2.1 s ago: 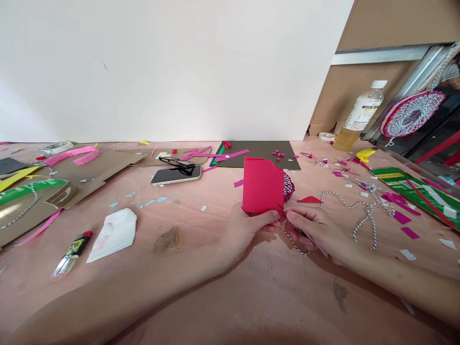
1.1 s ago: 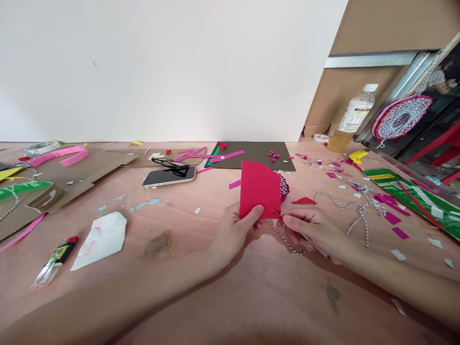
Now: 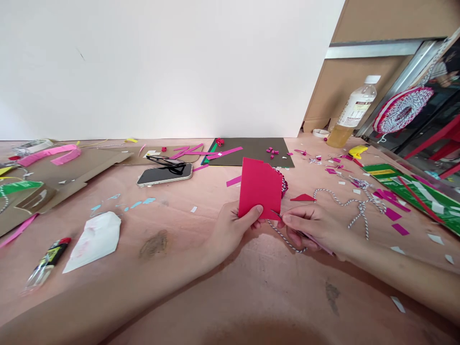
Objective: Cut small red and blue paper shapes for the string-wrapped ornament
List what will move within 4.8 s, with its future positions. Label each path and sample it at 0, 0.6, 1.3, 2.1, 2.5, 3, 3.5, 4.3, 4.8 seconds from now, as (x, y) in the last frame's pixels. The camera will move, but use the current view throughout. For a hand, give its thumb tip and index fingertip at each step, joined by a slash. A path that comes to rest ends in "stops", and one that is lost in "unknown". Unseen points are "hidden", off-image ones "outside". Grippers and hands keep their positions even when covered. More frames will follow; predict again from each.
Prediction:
red paper sheet: (260, 189) (248, 190) (259, 199) (261, 204) (281, 191) (281, 192) (247, 183) (253, 198) (256, 197)
pink thread snips: (305, 235) (301, 231) (309, 233) (306, 226) (309, 230) (308, 229) (297, 228) stops
left hand: (263, 207)/(259, 226) (263, 207)/(261, 225) (273, 221)/(264, 245) (264, 229)/(243, 239) (272, 230)/(277, 208) (270, 212)/(259, 190) (260, 199)/(259, 197) (276, 217)/(280, 205) (276, 217)/(277, 207)
right hand: (281, 217)/(294, 240) (282, 211)/(286, 233) (289, 211)/(288, 241) (288, 224)/(282, 223) (283, 209)/(289, 209) (283, 212)/(288, 208) (289, 200)/(277, 209) (279, 210)/(280, 222) (282, 206)/(287, 221)

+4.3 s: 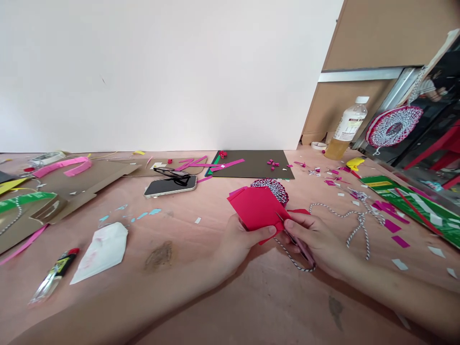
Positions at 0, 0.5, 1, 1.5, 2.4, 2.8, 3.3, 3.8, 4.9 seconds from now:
red paper sheet: (257, 210) (259, 209) (263, 204) (266, 205) (267, 205) (263, 206) (261, 211) (261, 219) (269, 233)
left hand: (279, 228)/(282, 217) (279, 228)/(280, 219) (274, 225)/(273, 230) (275, 227)/(270, 233) (275, 228)/(267, 234) (274, 229)/(270, 233) (277, 230)/(278, 231) (282, 237)/(285, 231) (276, 230)/(274, 220)
right hand: (282, 222)/(283, 233) (284, 218)/(289, 233) (285, 220)/(290, 237) (284, 223)/(294, 241) (283, 223)/(289, 239) (281, 224)/(290, 240) (281, 225)/(287, 240) (281, 226)/(283, 240) (284, 223)/(278, 232)

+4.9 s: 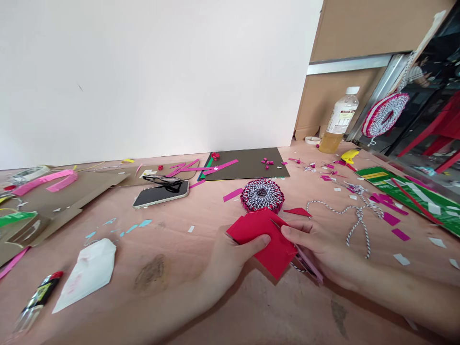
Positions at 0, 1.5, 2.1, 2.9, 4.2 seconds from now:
red paper sheet: (264, 241) (264, 240) (267, 245) (270, 248) (270, 251)
pink thread snips: (300, 253) (295, 255) (292, 258) (295, 260) (297, 258)
left hand: (271, 237)/(270, 225) (272, 240)/(269, 233) (275, 246)/(272, 238) (279, 249)/(276, 241) (278, 251)/(275, 243)
right hand: (279, 229)/(274, 237) (278, 226)/(265, 222) (278, 227)/(266, 227) (281, 225)/(267, 227) (280, 226)/(270, 234)

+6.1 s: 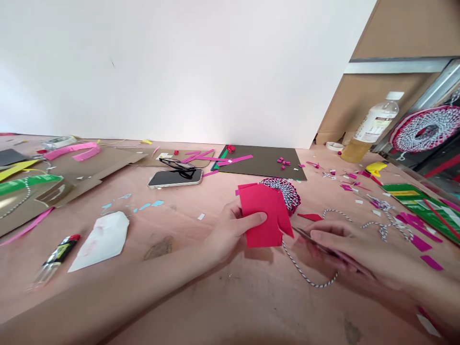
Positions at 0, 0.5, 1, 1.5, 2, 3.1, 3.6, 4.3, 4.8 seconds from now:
red paper sheet: (263, 215) (268, 232) (268, 236) (266, 234) (249, 201) (262, 260) stops
pink thread snips: (331, 251) (338, 257) (337, 260) (337, 260) (327, 261) (342, 226) (337, 234) (337, 222) (330, 209)
small red paper cutout: hidden hidden hidden (288, 268) (306, 297) (320, 225) (311, 223) (304, 198) (314, 201)
left hand: (267, 214)/(269, 209) (275, 237)/(273, 234) (277, 240)/(275, 237) (277, 240)/(274, 240) (258, 202)/(245, 181) (329, 231)/(315, 224) (309, 223)/(303, 215) (309, 216)/(300, 212) (315, 214)/(309, 215)
right hand: (303, 232)/(306, 249) (303, 241)/(318, 262) (304, 245)/(314, 265) (304, 247)/(316, 267) (316, 294)/(305, 266) (320, 225)/(317, 225) (313, 219)/(312, 223) (342, 195)/(318, 213) (314, 203)/(309, 204)

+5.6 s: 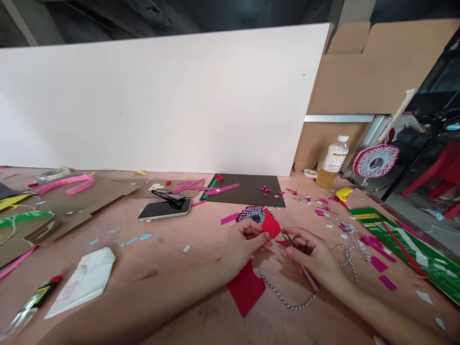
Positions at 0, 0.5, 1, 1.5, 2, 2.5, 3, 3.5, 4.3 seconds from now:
pink thread snips: (300, 259) (303, 252) (307, 273) (307, 269) (319, 256) (318, 264) (316, 254) (323, 254) (297, 266)
small red paper cutout: (270, 225) (268, 222) (280, 238) (280, 238) (296, 262) (295, 273) (285, 250) (295, 255) (277, 238)
left hand: (272, 234)/(263, 235) (271, 231)/(261, 232) (281, 247)/(267, 247) (282, 247)/(269, 246) (287, 260)/(296, 270) (297, 279)/(299, 278) (288, 251)/(283, 253) (294, 270)/(295, 270) (282, 243)/(272, 243)
right hand: (284, 247)/(281, 237) (293, 237)/(288, 232) (295, 274)/(292, 277) (294, 266)/(301, 284) (300, 263)/(304, 262) (298, 270)/(300, 269) (296, 260)/(298, 255) (298, 261)/(307, 258) (293, 265)/(291, 276)

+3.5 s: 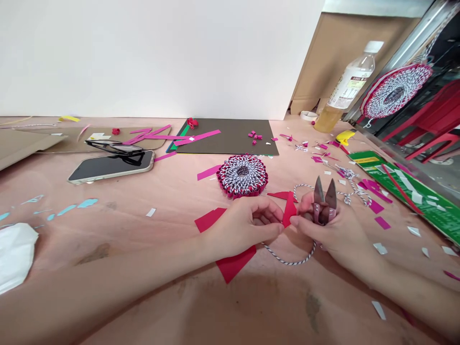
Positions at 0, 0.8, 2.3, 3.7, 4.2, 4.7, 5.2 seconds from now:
pink thread snips: (324, 206) (291, 222) (293, 229) (296, 230) (314, 246) (312, 253) (309, 253)
small red paper cutout: (289, 210) (267, 193) (274, 201) (273, 203) (276, 207) (279, 211) (278, 213)
left hand: (288, 229)/(288, 228) (275, 199)/(260, 200) (277, 210)/(263, 210) (278, 212)/(267, 212) (275, 200)/(266, 205) (276, 205)/(266, 209) (276, 206)/(265, 212)
right hand: (291, 216)/(303, 212) (287, 224)/(281, 232) (285, 230)/(299, 252) (286, 230)/(303, 256) (286, 234)/(297, 259) (285, 231)/(285, 263) (282, 231)/(287, 262)

